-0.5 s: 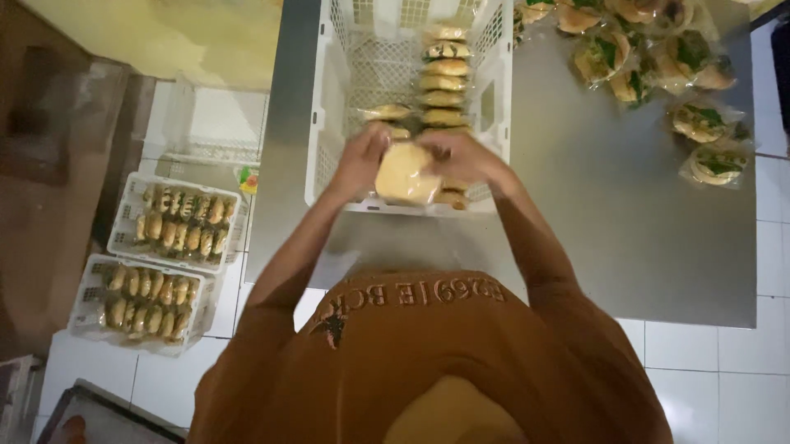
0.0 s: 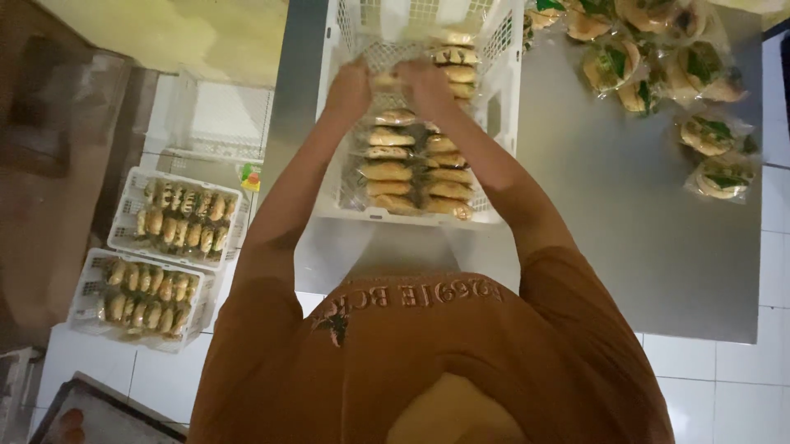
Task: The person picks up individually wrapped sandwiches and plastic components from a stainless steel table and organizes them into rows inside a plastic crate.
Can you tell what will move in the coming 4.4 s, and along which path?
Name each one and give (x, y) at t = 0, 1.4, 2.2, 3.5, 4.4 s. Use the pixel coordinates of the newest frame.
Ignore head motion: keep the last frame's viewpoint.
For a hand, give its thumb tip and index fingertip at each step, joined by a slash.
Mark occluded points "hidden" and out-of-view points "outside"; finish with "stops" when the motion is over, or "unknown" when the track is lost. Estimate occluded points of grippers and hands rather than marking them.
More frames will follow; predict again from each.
wrapped golden bun sandwich: (386, 81) (399, 94) stops
left hand: (364, 80)/(364, 71) (321, 130)/(327, 124) (308, 199)/(314, 192) (402, 212)/(405, 207) (634, 373)/(624, 372)
right hand: (407, 75)/(395, 73) (395, 184)/(382, 185) (412, 160)/(391, 150) (477, 159)/(484, 183) (621, 366)/(602, 375)

